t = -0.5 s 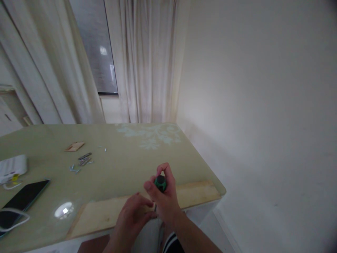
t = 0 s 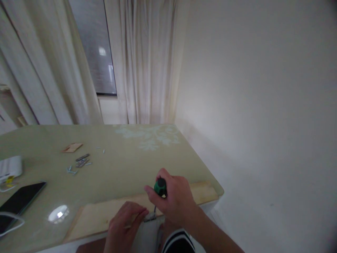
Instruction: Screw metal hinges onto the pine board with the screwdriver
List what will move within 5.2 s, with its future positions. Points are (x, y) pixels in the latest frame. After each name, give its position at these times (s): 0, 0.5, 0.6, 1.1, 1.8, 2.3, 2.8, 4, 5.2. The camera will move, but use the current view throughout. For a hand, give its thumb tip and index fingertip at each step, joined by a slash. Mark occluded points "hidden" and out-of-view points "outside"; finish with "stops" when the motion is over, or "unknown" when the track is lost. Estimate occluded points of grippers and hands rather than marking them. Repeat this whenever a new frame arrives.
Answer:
green-handled screwdriver: (160, 189) (160, 187) (160, 188) (161, 190) (162, 185) (161, 186) (161, 184) (161, 192) (157, 197)
right hand: (146, 190)/(157, 187) (145, 195)/(167, 191) (149, 195)/(169, 190) (165, 201)/(163, 192) (154, 195)/(161, 183) (154, 198)/(154, 181) (154, 196)/(162, 183) (156, 192)/(163, 185) (153, 201)/(155, 192)

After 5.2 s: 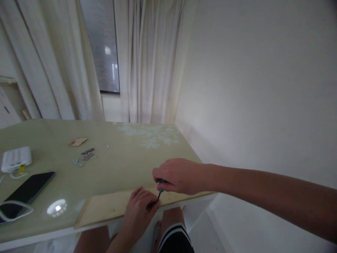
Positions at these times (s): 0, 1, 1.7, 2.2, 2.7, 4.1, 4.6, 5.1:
green-handled screwdriver: (162, 186) (160, 184) (163, 183) (161, 181) (170, 149) (164, 157) stops
left hand: (158, 200)/(157, 205) (158, 198)/(155, 205) (158, 199)/(156, 204) (158, 196)/(155, 201) (155, 192)/(154, 194) (103, 151)/(100, 154) unknown
right hand: (158, 189)/(160, 182) (160, 188)/(157, 182) (157, 175)/(162, 173) (156, 175)/(161, 170) (173, 145)/(172, 149) (169, 154)/(167, 159) stops

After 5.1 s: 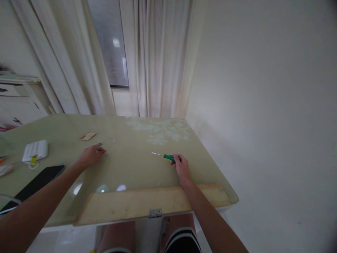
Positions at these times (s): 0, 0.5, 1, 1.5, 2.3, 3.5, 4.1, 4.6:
green-handled screwdriver: (168, 157) (168, 158) (171, 157) (171, 157) (173, 157) (197, 194) (185, 198) (167, 192)
small silver screw: hidden hidden (151, 152) (150, 153) (149, 154) (155, 199) (159, 203) (159, 204)
right hand: (175, 153)/(172, 158) (173, 154)/(172, 158) (178, 154)/(175, 159) (179, 155)/(175, 158) (181, 154)/(178, 158) (208, 189)/(205, 188) (188, 204)/(184, 186) (167, 199)/(161, 183)

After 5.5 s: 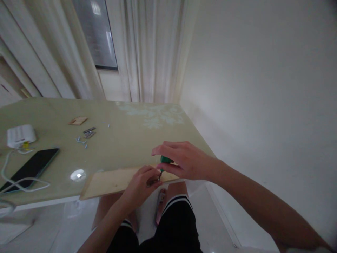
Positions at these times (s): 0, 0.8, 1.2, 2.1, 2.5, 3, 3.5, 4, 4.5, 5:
green-handled screwdriver: (165, 162) (163, 162) (165, 162) (165, 165) (168, 162) (169, 167) (158, 171) (156, 176) stops
right hand: (158, 167)/(155, 158) (156, 167)/(162, 154) (158, 170)/(165, 155) (161, 171)/(166, 160) (171, 167)/(169, 158) (169, 170)/(166, 162) (163, 162)/(162, 164) (159, 171)/(164, 173) (160, 170)/(164, 173) (163, 168)/(166, 169)

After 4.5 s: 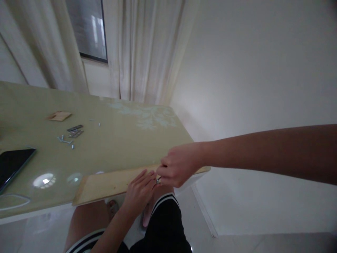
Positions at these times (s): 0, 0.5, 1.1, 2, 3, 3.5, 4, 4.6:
green-handled screwdriver: (161, 179) (161, 177) (166, 167) (160, 175) (165, 167) (180, 174) (180, 169) (176, 170)
left hand: (158, 182)/(158, 182) (158, 183)/(159, 182) (158, 183)/(159, 182) (158, 183)/(159, 181) (159, 184)/(159, 181) (150, 184)/(155, 182) stops
right hand: (166, 172)/(167, 174) (168, 170)/(169, 171) (171, 171)/(173, 164) (168, 170)/(169, 173) (167, 171)/(172, 167) (186, 168)/(184, 171) (179, 173)/(182, 169) (175, 173)/(180, 171)

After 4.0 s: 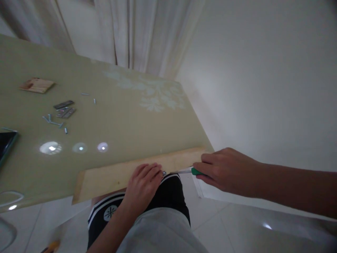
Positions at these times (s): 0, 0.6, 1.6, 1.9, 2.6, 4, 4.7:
green-handled screwdriver: (196, 171) (191, 170) (174, 176) (174, 180) (176, 172) stops
right hand: (197, 175)/(199, 171) (191, 174)/(195, 171) (185, 181)/(190, 183) (181, 186)/(192, 186) (184, 172)/(184, 169) (184, 172)/(184, 167) (188, 174)/(188, 176)

